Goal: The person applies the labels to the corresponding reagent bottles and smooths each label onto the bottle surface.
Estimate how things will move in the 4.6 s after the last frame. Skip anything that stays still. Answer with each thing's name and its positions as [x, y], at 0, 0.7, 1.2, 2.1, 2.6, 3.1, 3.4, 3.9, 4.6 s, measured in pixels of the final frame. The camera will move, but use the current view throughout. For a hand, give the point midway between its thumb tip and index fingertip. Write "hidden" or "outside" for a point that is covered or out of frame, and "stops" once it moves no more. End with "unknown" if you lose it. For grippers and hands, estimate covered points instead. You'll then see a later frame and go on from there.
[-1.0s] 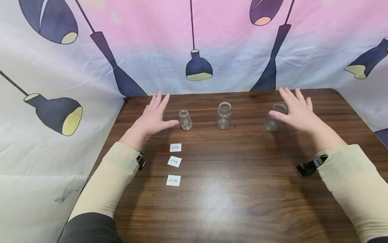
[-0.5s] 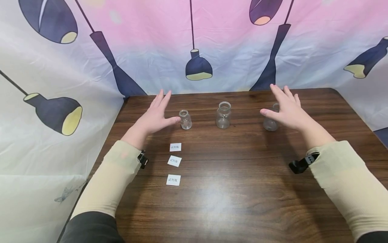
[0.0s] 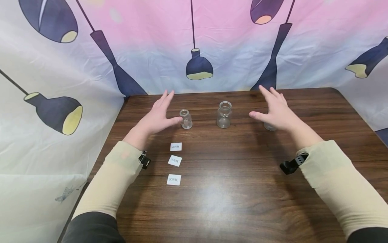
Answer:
left hand: [173, 104] [173, 107] [172, 111] [171, 124] [168, 130] [168, 137] [168, 141] [169, 144] [169, 146]
right hand: [250, 99] [238, 105] [234, 110] [232, 120] [230, 122] [228, 125] stops

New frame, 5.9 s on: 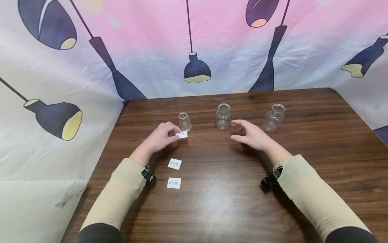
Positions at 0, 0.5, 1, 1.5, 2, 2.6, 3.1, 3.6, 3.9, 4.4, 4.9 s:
white printed label: [182, 135] [192, 130] [200, 130] [208, 130] [215, 127] [219, 127] [221, 129] [223, 128] [224, 129] hidden hidden
left hand: [175, 135] [185, 131] [193, 131] [202, 131] [209, 128] [212, 128] [216, 130] [218, 129] stops

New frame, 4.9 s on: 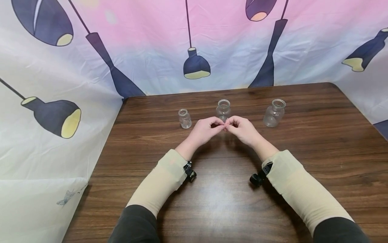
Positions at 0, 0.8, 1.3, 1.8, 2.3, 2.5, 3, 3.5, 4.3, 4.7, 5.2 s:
white printed label: hidden [222, 124] [220, 123] [218, 124] [218, 123] [219, 123] [217, 122] [216, 121] [216, 119] [216, 120] [220, 122]
white label backing paper: hidden [226, 124] [229, 122] [236, 123] [246, 128] [251, 129] [258, 134] [255, 146] stops
left hand: [220, 126] [214, 126] [210, 124] [207, 124] [206, 124] [206, 124] [205, 123] [204, 122] [204, 121] [205, 122] [209, 123]
right hand: [221, 127] [226, 126] [232, 124] [239, 125] [250, 129] [254, 130] [262, 135] [265, 134] [239, 123] [226, 122] [221, 121]

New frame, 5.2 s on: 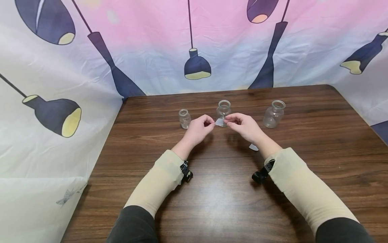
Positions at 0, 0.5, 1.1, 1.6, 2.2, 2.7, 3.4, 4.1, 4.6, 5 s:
white printed label: [220, 122] [223, 122] [231, 123] [233, 123] [242, 124] [246, 125] [251, 127] [257, 128] [262, 128] [265, 127]
left hand: [209, 124] [216, 125] [226, 127] [225, 125] [232, 124] [238, 124] [240, 126] [247, 127] [253, 127] [257, 128]
right hand: [221, 121] [221, 122] [227, 122] [231, 121] [240, 121] [245, 122] [251, 123] [258, 126] [262, 126] [265, 125]

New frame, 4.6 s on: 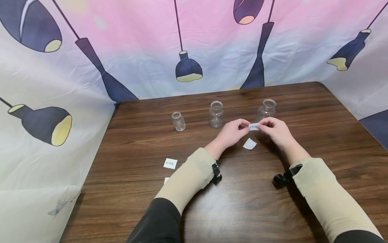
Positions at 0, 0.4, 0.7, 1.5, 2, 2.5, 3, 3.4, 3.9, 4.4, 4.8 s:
white printed label: [254, 127] [257, 126] [261, 125] [265, 123] stops
left hand: [245, 127] [249, 127] [254, 128] [259, 125] [261, 124] [261, 123] [260, 123] [259, 123] [257, 122] [255, 116] [257, 114]
right hand: [254, 125] [257, 124] [261, 124] [267, 123] [268, 121] [269, 121] [269, 120] [269, 120] [269, 120] [270, 115] [268, 113]

